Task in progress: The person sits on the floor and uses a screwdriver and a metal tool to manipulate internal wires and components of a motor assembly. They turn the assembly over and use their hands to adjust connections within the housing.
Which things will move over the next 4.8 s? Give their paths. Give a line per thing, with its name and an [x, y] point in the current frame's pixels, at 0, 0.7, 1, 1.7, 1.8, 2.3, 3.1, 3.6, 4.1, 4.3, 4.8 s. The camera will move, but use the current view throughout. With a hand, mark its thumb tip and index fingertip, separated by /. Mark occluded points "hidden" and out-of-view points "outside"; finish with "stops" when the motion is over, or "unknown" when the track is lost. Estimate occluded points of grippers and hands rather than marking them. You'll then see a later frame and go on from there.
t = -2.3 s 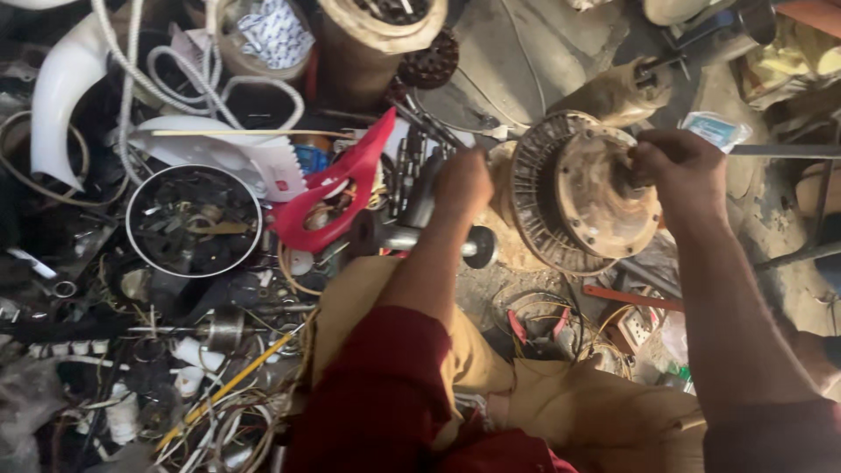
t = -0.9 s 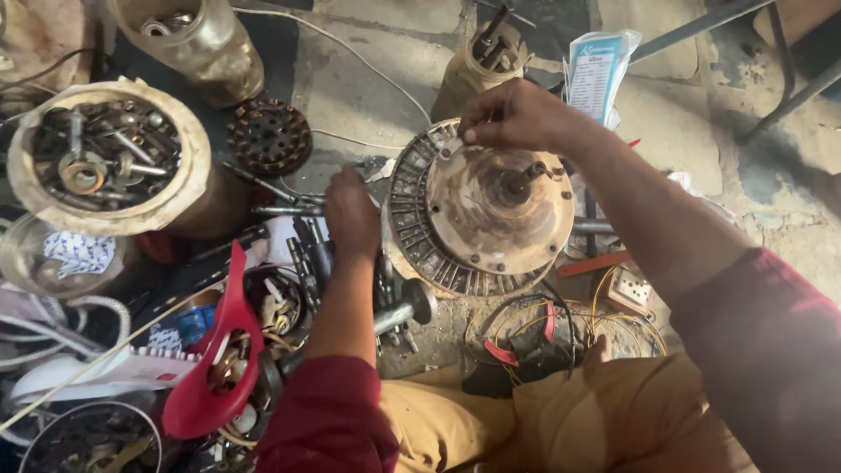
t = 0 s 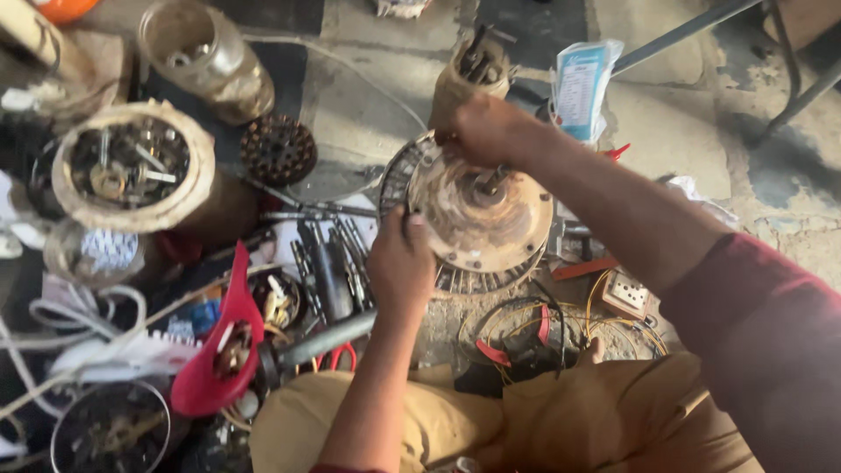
round beige motor cover with shaft: [481, 208] [492, 214] [494, 213] [490, 213] [489, 211] [493, 212] [499, 224] [499, 224] [499, 224] [499, 224] [493, 209]
small yellow screwdriver: hidden hidden hidden hidden hidden hidden hidden hidden outside outside [696, 385]
thin dark metal tool: [406, 221] [427, 228] [427, 226] [426, 228] [424, 225] [428, 228] hidden hidden hidden hidden hidden
left hand: [414, 215]/[401, 203] [436, 221]/[410, 195] [437, 220]/[410, 193] [435, 221]/[409, 193] [434, 220]/[409, 192] [436, 221]/[413, 191] [419, 345]/[422, 355] [433, 393]/[442, 379] [466, 392]/[474, 382] [452, 345]/[463, 337] [500, 214]/[450, 161]
right hand: [447, 153]/[447, 148] [448, 156]/[468, 140] [439, 148]/[468, 138] [452, 150]/[461, 143] [453, 154]/[455, 140] [452, 152]/[456, 135] [532, 390]/[532, 361] [502, 370]/[502, 370] [719, 395]/[734, 375] [741, 459]/[759, 446] [770, 378]/[775, 350]

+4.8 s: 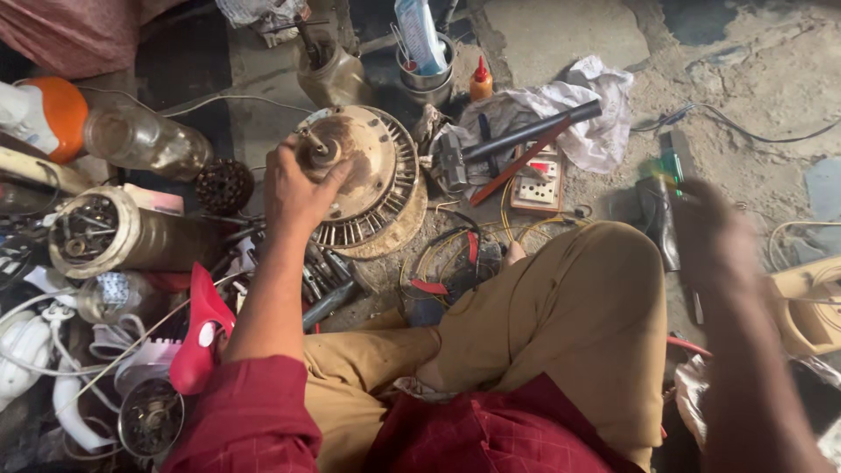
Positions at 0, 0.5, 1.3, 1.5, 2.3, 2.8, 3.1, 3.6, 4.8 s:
round beige motor cover with shaft: [344, 164] [344, 161] [351, 155] [353, 158] [341, 149] [338, 145] [334, 145] [337, 147] [345, 147]
small yellow screwdriver: [527, 249] [408, 192] [391, 197] [389, 185] [386, 145] [395, 219] [406, 217] [400, 142] [372, 104]
left hand: [346, 166]/[291, 139] [351, 137]/[305, 121] [353, 128]/[317, 115] [352, 129]/[318, 119] [326, 108]/[320, 119] [322, 104]/[319, 112] [318, 103]/[318, 110] [321, 107]/[321, 115] [320, 109]/[322, 119]
right hand: [658, 229]/[658, 201] [417, 206]/[411, 191] [418, 212]/[411, 202] [413, 199]/[408, 191] [402, 149]/[413, 158] [413, 240]/[409, 223] [425, 237]/[418, 224] [424, 163]/[419, 152] [395, 124]/[400, 119]

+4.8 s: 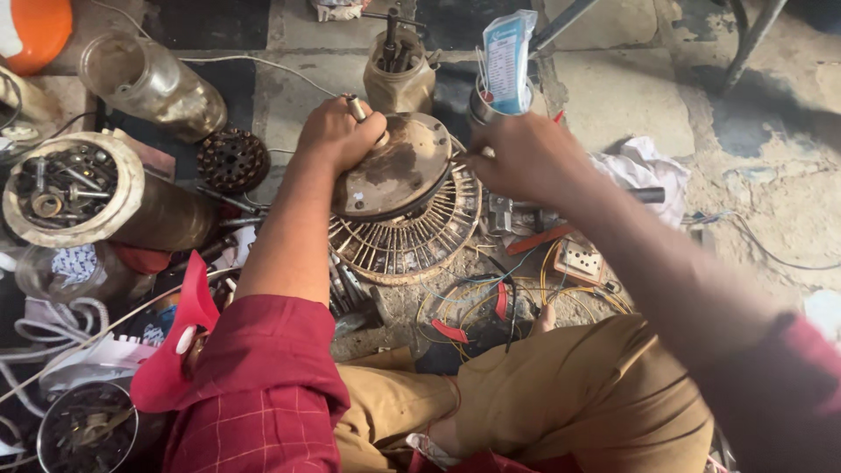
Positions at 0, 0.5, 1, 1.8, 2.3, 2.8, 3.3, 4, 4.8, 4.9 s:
round beige motor cover with shaft: [392, 164] [390, 166] [396, 177] [397, 180] [393, 181] [391, 182] [396, 179] [391, 174] stops
small yellow screwdriver: [481, 152] [456, 274] [486, 255] [460, 216] [416, 220] [475, 180] [472, 181] [467, 183] [534, 223] [518, 236]
left hand: [378, 120]/[372, 127] [380, 125]/[375, 131] [396, 138]/[377, 133] [421, 144]/[382, 127] [422, 142]/[382, 125] [422, 144]/[383, 131] [423, 143]/[384, 124] [348, 151]/[334, 146] [327, 163]/[324, 150] [324, 160]/[325, 148]
right hand: [474, 164]/[476, 157] [462, 289]/[460, 266] [483, 266]/[489, 254] [452, 223]/[459, 206] [411, 230]/[415, 216] [456, 191]/[469, 192] [417, 236]/[408, 210] [444, 195]/[457, 188] [520, 215]/[525, 210] [514, 231]/[517, 225]

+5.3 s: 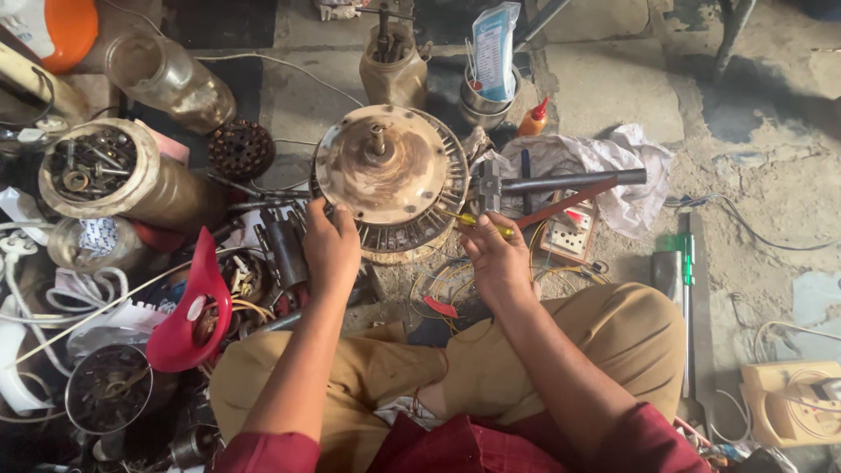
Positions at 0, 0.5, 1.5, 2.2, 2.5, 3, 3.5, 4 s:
round beige motor cover with shaft: [381, 164] [381, 149] [381, 150] [381, 146] [385, 148] [383, 157] [383, 149] [383, 149]
small yellow screwdriver: [481, 223] [469, 217] [434, 199] [441, 203] [443, 204] [447, 207] [450, 208] [454, 206]
left hand: [343, 203]/[328, 196] [381, 133]/[332, 130] [382, 114]/[341, 140] [381, 106]/[344, 130] [384, 108]/[342, 133] [353, 153]/[315, 156] [394, 307]/[398, 306] [393, 229]/[364, 205]
right hand: [486, 222]/[491, 218] [454, 173]/[459, 169] [418, 199]/[429, 188] [424, 165]/[434, 147] [434, 172]/[444, 157] [441, 215]/[454, 204] [442, 214]/[454, 205] [446, 210]/[454, 200]

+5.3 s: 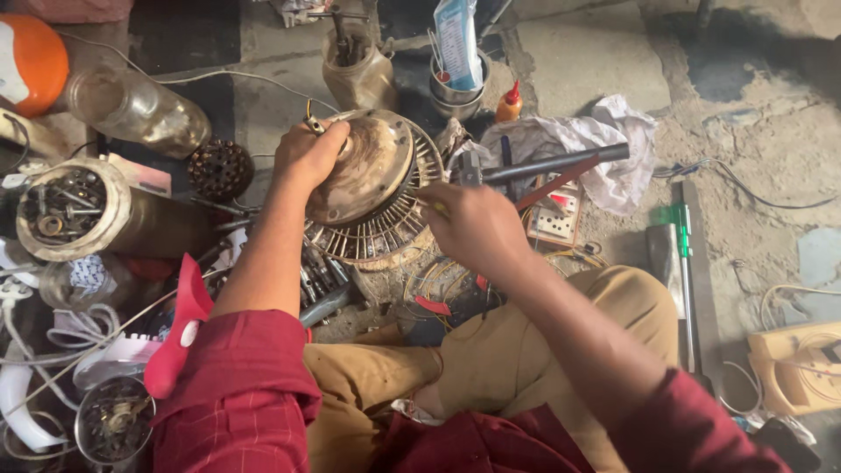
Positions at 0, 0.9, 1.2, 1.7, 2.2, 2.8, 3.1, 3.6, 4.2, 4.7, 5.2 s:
round beige motor cover with shaft: [359, 166] [367, 170] [369, 174] [368, 170] [371, 168] [377, 178] [375, 176] [386, 178] stops
small yellow screwdriver: [435, 206] [429, 176] [430, 189] [438, 196] [438, 215] [442, 218] [430, 274] [436, 288] [445, 307] stops
left hand: [346, 125]/[341, 130] [354, 130]/[333, 147] [361, 140]/[337, 130] [357, 132]/[339, 141] [362, 129]/[346, 139] [370, 146]/[343, 132] [369, 144]/[343, 134] [388, 145]/[355, 132] [393, 143]/[354, 132] [404, 152]/[352, 129] [403, 151]/[351, 132]
right hand: [433, 211]/[429, 195] [388, 228]/[424, 154] [387, 236]/[421, 168] [406, 229]/[436, 186] [410, 235]/[429, 191] [417, 227]/[425, 204] [429, 279]/[426, 274] [409, 308]/[402, 300] [458, 250]/[457, 246] [469, 286]/[466, 282] [464, 277]/[466, 275]

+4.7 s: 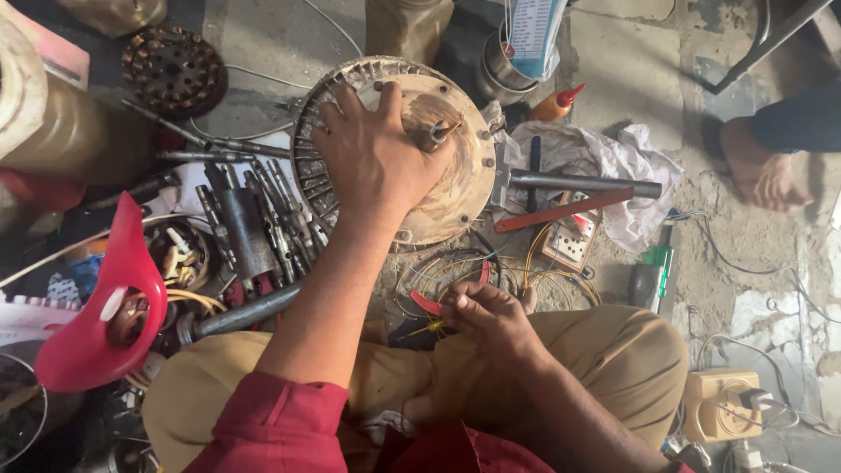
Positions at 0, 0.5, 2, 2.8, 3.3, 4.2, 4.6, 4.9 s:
right hand: [464, 300]/[457, 292] [465, 292]/[464, 289] [487, 233]/[488, 212] [475, 234]/[475, 222] [493, 221]/[494, 208] [463, 220]/[464, 211] [461, 214]/[465, 205] [462, 223]/[461, 208]

